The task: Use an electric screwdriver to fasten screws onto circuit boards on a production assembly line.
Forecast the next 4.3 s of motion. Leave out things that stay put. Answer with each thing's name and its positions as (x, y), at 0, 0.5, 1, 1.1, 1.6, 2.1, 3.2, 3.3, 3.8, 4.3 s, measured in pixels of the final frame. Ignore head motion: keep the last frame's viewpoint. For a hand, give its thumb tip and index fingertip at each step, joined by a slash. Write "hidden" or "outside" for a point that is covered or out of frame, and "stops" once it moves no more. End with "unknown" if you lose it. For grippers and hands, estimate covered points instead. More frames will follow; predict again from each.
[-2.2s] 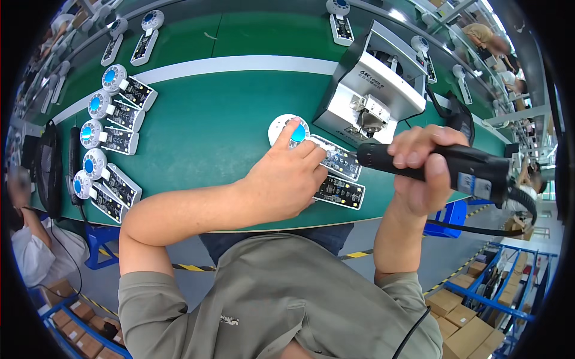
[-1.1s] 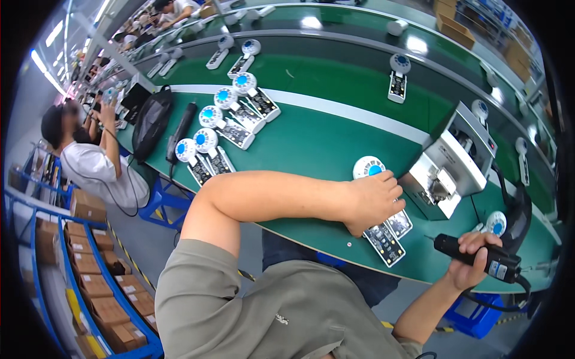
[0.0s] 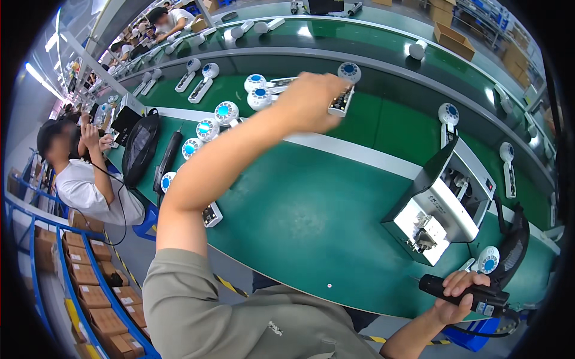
black electric screwdriver: (463, 294) (460, 295) (466, 291) (466, 283) (463, 290) (460, 298) (466, 285) stops
pair of white handheld fans with exposed circuit boards: (280, 92) (239, 90) stops
left hand: (333, 111)/(349, 84) outside unknown
right hand: (469, 295)/(476, 271) (461, 294)/(470, 274) (473, 285)/(480, 270) (472, 286)/(482, 260) (466, 287)/(475, 271) (462, 294)/(471, 274) (468, 275)/(479, 262) (464, 268)/(474, 254) (461, 273)/(469, 259) (469, 276)/(476, 259)

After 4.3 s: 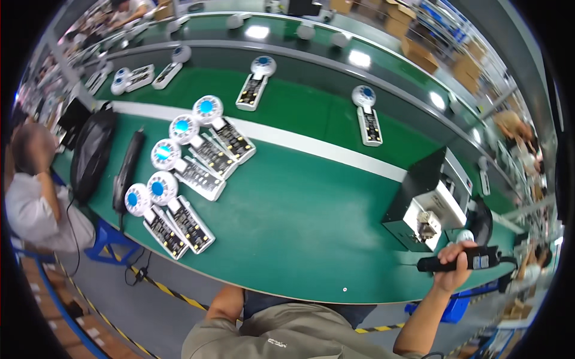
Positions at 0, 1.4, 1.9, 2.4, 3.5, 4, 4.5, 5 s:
black electric screwdriver: (460, 260) (458, 268) (456, 263) (456, 269) (464, 270) (462, 268) (471, 282) (489, 257)
white handheld fan with exposed circuit board: (367, 115) (287, 94) (330, 150) (320, 117) (394, 147) (379, 135) (298, 173) (346, 263)
white handheld fan with exposed circuit board: (484, 175) (484, 175) (484, 175) (484, 175) (463, 148) (447, 138) (421, 212) (381, 246)
left hand: (258, 248)/(255, 240) (296, 98)/(307, 94) (353, 161)/(354, 154) (343, 120)/(345, 120) (417, 155)/(423, 143) (398, 141)/(402, 130) (318, 206)/(323, 174) (358, 281)/(370, 255)
right hand: (463, 255)/(465, 242) (454, 263)/(458, 248) (459, 256)/(461, 242) (453, 265)/(457, 251) (457, 275)/(459, 269) (454, 275)/(458, 258) (469, 278)/(476, 261) (486, 247)/(495, 236)

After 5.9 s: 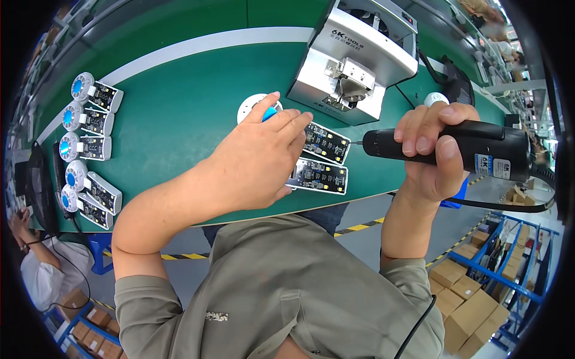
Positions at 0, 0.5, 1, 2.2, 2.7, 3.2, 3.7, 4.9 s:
black electric screwdriver: (447, 149) (441, 142) (440, 134) (449, 168) (435, 177) (466, 170) (462, 128) (432, 173)
left hand: (285, 181)/(301, 136) (284, 175)/(299, 136) (282, 171)/(298, 135) (280, 176)/(298, 135) (274, 178)/(299, 135) (275, 176)/(298, 135) (281, 178)/(299, 136) (272, 176)/(300, 133)
right hand: (440, 143)/(450, 108) (439, 140)/(443, 110) (440, 135)/(447, 110) (449, 179)/(462, 133) (422, 193)/(436, 157) (466, 182)/(486, 146) (449, 120)/(456, 86) (425, 183)/(429, 156)

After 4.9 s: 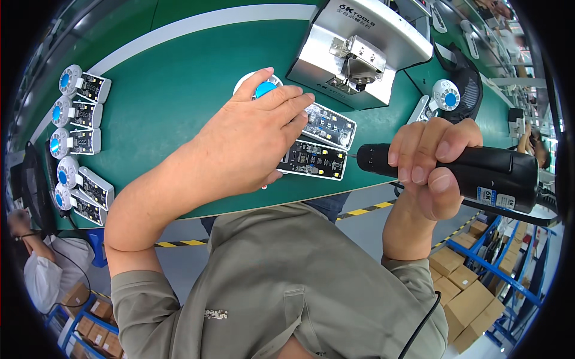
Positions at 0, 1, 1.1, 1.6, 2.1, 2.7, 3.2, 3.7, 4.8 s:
black electric screwdriver: (447, 171) (487, 124) (477, 154) (439, 207) (446, 232) (447, 145) (433, 124) (431, 115) (435, 115)
white handheld fan with exposed circuit board: (298, 157) (296, 158) (298, 159) (299, 159) (321, 165) (309, 144) (301, 157) (304, 154) (282, 158)
white handheld fan with exposed circuit board: (301, 114) (300, 117) (300, 116) (302, 115) (314, 117) (308, 105) (302, 119) (308, 115) (287, 121)
left hand: (270, 164)/(300, 117) (274, 167)/(298, 120) (277, 161)/(299, 117) (281, 158)/(297, 119) (295, 153)/(298, 141) (292, 153)/(308, 112) (294, 157)/(298, 97) (292, 149)/(289, 98) (296, 175)/(288, 102)
right hand: (439, 181)/(445, 151) (477, 112)/(475, 70) (485, 152)/(486, 108) (441, 237)/(463, 195) (418, 256)/(438, 232) (438, 157)/(443, 140) (433, 111)/(438, 101) (437, 104)/(438, 97) (430, 101)/(433, 83)

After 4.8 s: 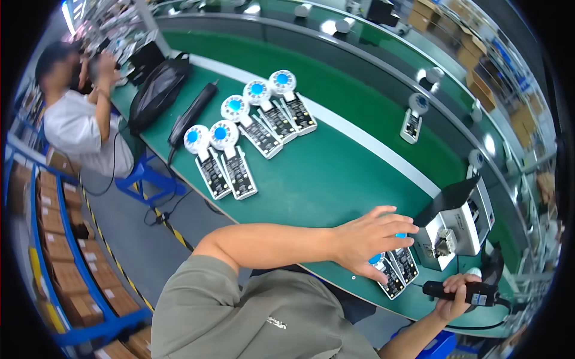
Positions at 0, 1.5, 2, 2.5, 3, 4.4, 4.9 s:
black electric screwdriver: (460, 292) (472, 282) (463, 274) (460, 265) (445, 269) hidden hidden
white handheld fan with exposed circuit board: (384, 271) (384, 275) (385, 281) (391, 276) (394, 281) (389, 278) (390, 282)
left hand: (380, 284)/(411, 247) (374, 278)/(400, 255) (369, 277)/(394, 260) (381, 278)/(396, 261) (387, 279)/(400, 261) (399, 292)/(410, 267) (390, 282)/(400, 265)
right hand: (462, 283)/(470, 274) (464, 276)/(477, 262) (459, 264)/(470, 254) (466, 263)/(466, 253) (491, 285)/(493, 263) (488, 300)/(492, 275) (486, 303)/(489, 297)

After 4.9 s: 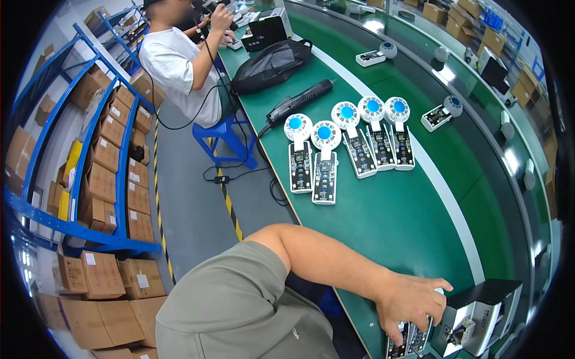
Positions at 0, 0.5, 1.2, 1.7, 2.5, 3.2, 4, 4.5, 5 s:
black electric screwdriver: hidden hidden hidden outside outside (452, 357) hidden outside outside
white handheld fan with exposed circuit board: (422, 328) (423, 326) (424, 315) (422, 319) (421, 314) (424, 317) (420, 319) (424, 314) (423, 315)
left hand: (398, 339)/(415, 327) (394, 343)/(412, 333) (374, 336)/(408, 330) (380, 326)/(411, 323) (386, 318)/(414, 317) (395, 320)/(406, 318) (384, 321)/(409, 319) (388, 322)/(403, 315) (386, 320)/(403, 316)

